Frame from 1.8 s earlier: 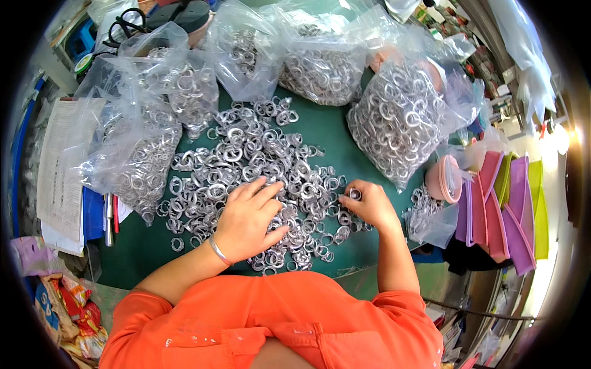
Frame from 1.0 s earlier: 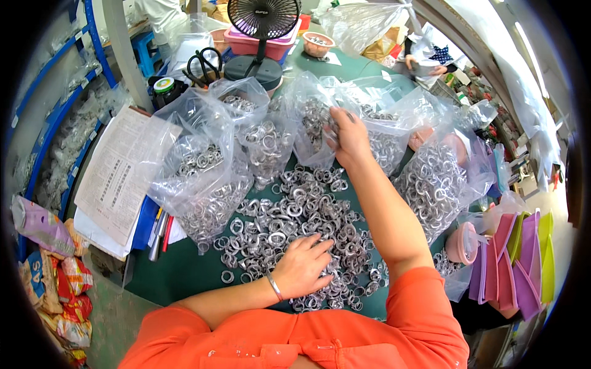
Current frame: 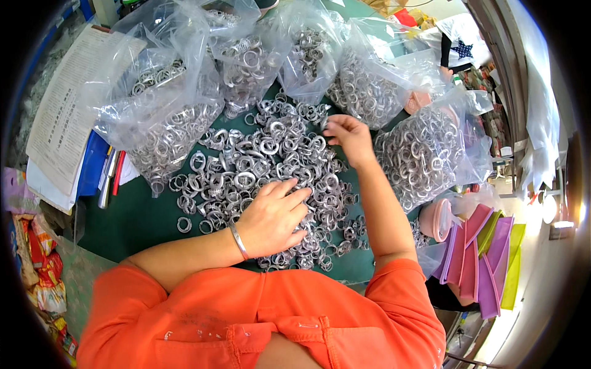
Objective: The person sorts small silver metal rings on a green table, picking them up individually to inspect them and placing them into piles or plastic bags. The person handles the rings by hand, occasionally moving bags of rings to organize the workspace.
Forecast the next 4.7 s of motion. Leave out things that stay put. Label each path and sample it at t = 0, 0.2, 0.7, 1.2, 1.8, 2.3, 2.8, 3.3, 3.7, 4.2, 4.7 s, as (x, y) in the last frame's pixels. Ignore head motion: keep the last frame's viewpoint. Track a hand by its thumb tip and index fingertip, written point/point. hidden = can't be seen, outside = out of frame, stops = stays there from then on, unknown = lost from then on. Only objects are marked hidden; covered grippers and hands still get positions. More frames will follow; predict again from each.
few silver metal rings: (326, 125) (360, 119) (346, 140) (336, 149) (333, 185) (337, 186) (345, 198) hidden hidden hidden hidden
silver metal ring: hidden hidden hidden hidden hidden hidden hidden hidden hidden (332, 168) (351, 193)
left hand: (303, 231)/(299, 213) (302, 234)/(300, 214) (302, 234)/(301, 213) (303, 234)/(301, 214) (305, 231)/(307, 203) (296, 233)/(298, 212) stops
right hand: (328, 125)/(327, 119) (361, 120)/(353, 113) (341, 122)/(339, 125) (338, 143)/(338, 147) (329, 193)/(329, 177) (336, 193)/(340, 189) (353, 198)/(346, 193) (475, 139)/(471, 139) (353, 157)/(358, 155) (337, 171)/(344, 168) (332, 195)/(335, 186)

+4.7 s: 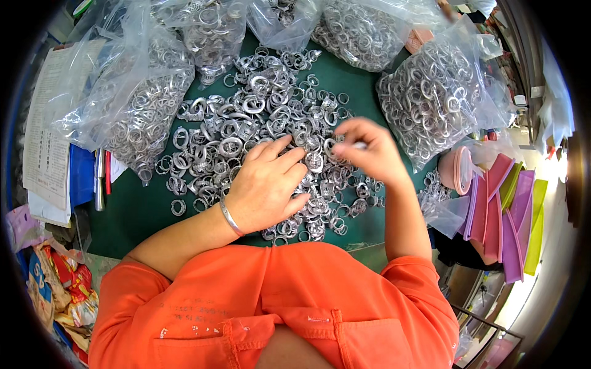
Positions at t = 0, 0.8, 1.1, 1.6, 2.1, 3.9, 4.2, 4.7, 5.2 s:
silver metal ring: hidden hidden (354, 109) (406, 98) hidden hidden hidden hidden hidden
tangled silver rings: hidden hidden hidden hidden hidden hidden hidden (276, 84) (315, 154)
left hand: (303, 195)/(302, 172) (304, 196)/(304, 173) (302, 195)/(302, 173) (302, 194)/(301, 171) (300, 193)/(299, 172) (228, 14)/(215, 10) outside (280, 97)/(280, 76) (305, 151)/(299, 138)
right hand: (336, 149)/(339, 138) (510, 72)/(512, 75) (354, 112)/(353, 104) (402, 93)/(407, 88) (396, 105)/(393, 90) (307, 162)/(315, 151) (307, 162)/(314, 152) (308, 165)/(314, 154) (307, 167)/(320, 139)

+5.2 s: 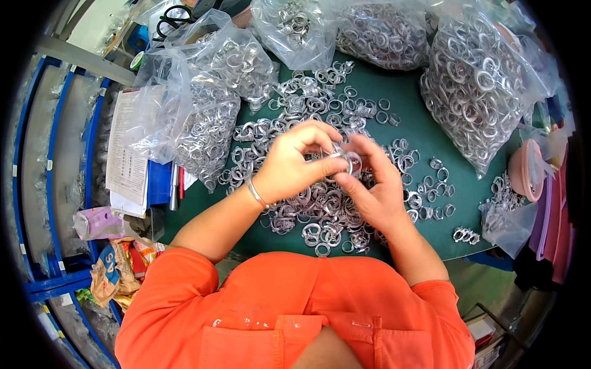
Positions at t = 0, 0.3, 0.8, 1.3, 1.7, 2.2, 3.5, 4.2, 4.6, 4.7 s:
tangled silver rings: (346, 161) (347, 171) (305, 156) (309, 183) (293, 157) (275, 128) (288, 110) (282, 153) (299, 125) (305, 124)
thick silver ring: hidden hidden hidden hidden (325, 123) (357, 135) hidden hidden (333, 141) (336, 143)
left hand: (336, 160)/(328, 148) (319, 176)/(309, 166) (292, 151)/(297, 144) (293, 177)/(295, 172) (293, 128)/(286, 123) (264, 123)/(271, 118) (286, 113)/(286, 103) (274, 159)/(289, 155) (295, 128)/(293, 122) (301, 128)/(298, 121)
right hand: (340, 175)/(350, 147) (363, 164)/(362, 153) (326, 172)/(327, 148) (334, 163)/(337, 155) (331, 129)/(335, 123) (371, 142)/(371, 137) (318, 125)/(326, 121) (347, 136)/(349, 136) (337, 149)/(342, 138) (338, 150)/(343, 137)

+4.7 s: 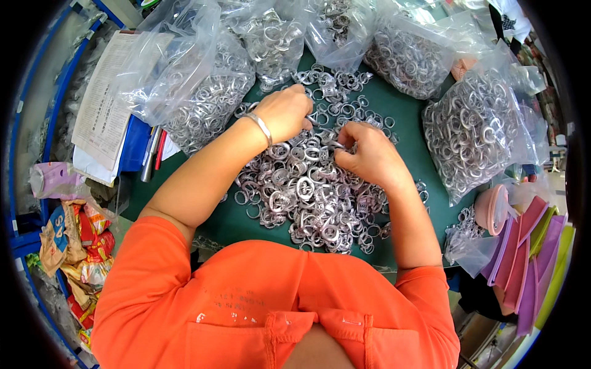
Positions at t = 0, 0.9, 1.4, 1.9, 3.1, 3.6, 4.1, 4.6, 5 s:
tangled silver rings: (310, 120) (296, 138) (313, 155) (331, 188) hidden hidden hidden hidden hidden
thick silver ring: (340, 147) (387, 152) (353, 155) hidden hidden hidden hidden hidden hidden
small silver ring: hidden hidden hidden hidden hidden hidden (398, 161) (426, 154) (408, 142)
left hand: (305, 123)/(303, 115) (296, 110)/(311, 121) (326, 165)/(327, 152) (338, 166)/(342, 161) (320, 182)/(321, 158) (326, 228)/(335, 202) (332, 184)/(342, 162) (328, 186)/(339, 161) (331, 189)/(340, 163)
right hand: (341, 154)/(346, 143) (399, 149)/(384, 134) (349, 159)/(345, 143) (354, 139)/(315, 141) (500, 92)/(484, 110) (413, 154)/(417, 150) (403, 164)/(400, 156) (416, 156)/(416, 146) (409, 144)/(408, 138)

